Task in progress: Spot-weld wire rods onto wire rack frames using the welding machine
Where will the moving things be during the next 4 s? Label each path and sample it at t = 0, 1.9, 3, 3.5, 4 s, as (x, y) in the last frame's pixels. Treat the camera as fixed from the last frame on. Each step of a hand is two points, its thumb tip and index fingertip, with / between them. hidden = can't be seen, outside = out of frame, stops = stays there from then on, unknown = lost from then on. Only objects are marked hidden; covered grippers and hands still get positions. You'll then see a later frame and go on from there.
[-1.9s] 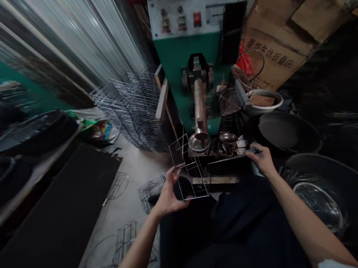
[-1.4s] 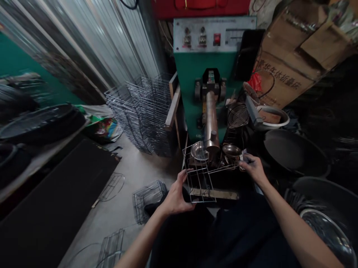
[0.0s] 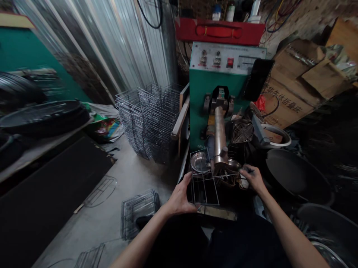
wire rack frame: (204, 180) (203, 179) (204, 178) (205, 180) (205, 201)
U-shaped wire rod: (221, 176) (229, 174) (228, 174) (228, 175) hidden
left hand: (198, 205)/(194, 172) (203, 200)/(197, 171) (206, 201)/(198, 171) (205, 205)/(198, 170) (198, 232)/(194, 188)
right hand: (238, 170)/(247, 175) outside unknown

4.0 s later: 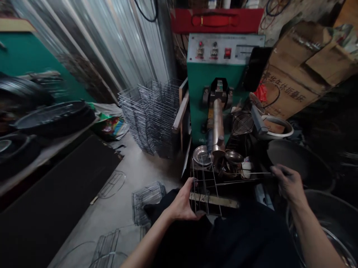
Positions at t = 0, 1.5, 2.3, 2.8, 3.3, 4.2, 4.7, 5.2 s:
wire rack frame: (206, 188) (207, 180) (205, 190) (207, 237) (209, 214) (207, 184) (206, 181) (207, 181)
bent wire rod: hidden (225, 173) (230, 183) hidden hidden hidden hidden hidden
left hand: (200, 214)/(195, 177) (203, 204)/(196, 172) (202, 220)/(194, 184) outside/(182, 196) (204, 249)/(202, 205) (205, 209)/(197, 177) unknown

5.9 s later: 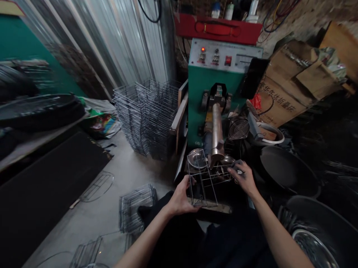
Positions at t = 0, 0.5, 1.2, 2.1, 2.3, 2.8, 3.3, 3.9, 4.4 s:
wire rack frame: (202, 181) (202, 176) (203, 174) outside outside outside outside outside outside
left hand: (200, 205)/(195, 183) (199, 198)/(194, 178) (201, 194)/(196, 174) (178, 215)/(179, 208) (199, 193)/(200, 192) (200, 189)/(199, 193) (202, 190)/(200, 193) (200, 187)/(198, 191) (199, 175)/(199, 178)
right hand: (228, 168)/(234, 175) (225, 165)/(233, 171) (232, 161)/(236, 167) (226, 194)/(221, 193) (227, 193)/(222, 191) (234, 197)/(231, 196) (236, 197)/(235, 195) (228, 191)/(226, 187) (226, 177)/(225, 176)

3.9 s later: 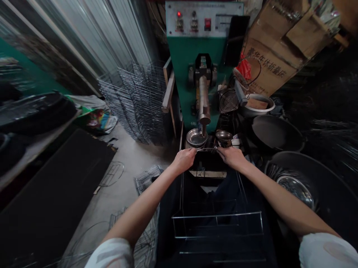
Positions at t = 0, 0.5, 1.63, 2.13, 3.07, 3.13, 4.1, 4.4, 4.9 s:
wire rack frame: (218, 229) (217, 216) (219, 214) (220, 209) (213, 217) (211, 216) (194, 170) (191, 161) (189, 158)
curved wire rod: hidden hidden hidden hidden hidden hidden hidden (278, 178) (206, 151)
left hand: (195, 153)/(195, 156) (193, 143)/(194, 146) (193, 141)/(194, 143) (193, 141)/(194, 142) (187, 157)/(186, 151) (181, 169)/(180, 158) (193, 190)/(184, 165) (192, 181)/(184, 161) (186, 177)/(181, 158)
right hand: (219, 152)/(218, 151) (216, 142)/(216, 142) (215, 139)/(215, 141) (215, 139)/(214, 141) (230, 149)/(229, 156) (239, 153)/(237, 161) (283, 193)/(287, 197) (277, 168)/(276, 169) (217, 145)/(213, 146)

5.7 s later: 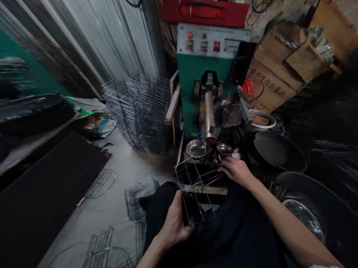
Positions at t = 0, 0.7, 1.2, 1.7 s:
wire rack frame: (193, 192) (187, 182) (187, 175) (185, 172)
curved wire rod: (210, 177) (206, 176) (203, 169) (199, 164)
left hand: (190, 220)/(184, 188) (184, 205)/(179, 182) (183, 196)/(178, 174) (182, 191)/(178, 170)
right hand: (219, 168)/(222, 167) (217, 166)/(213, 165) (219, 164)/(210, 162) (215, 161)/(208, 159)

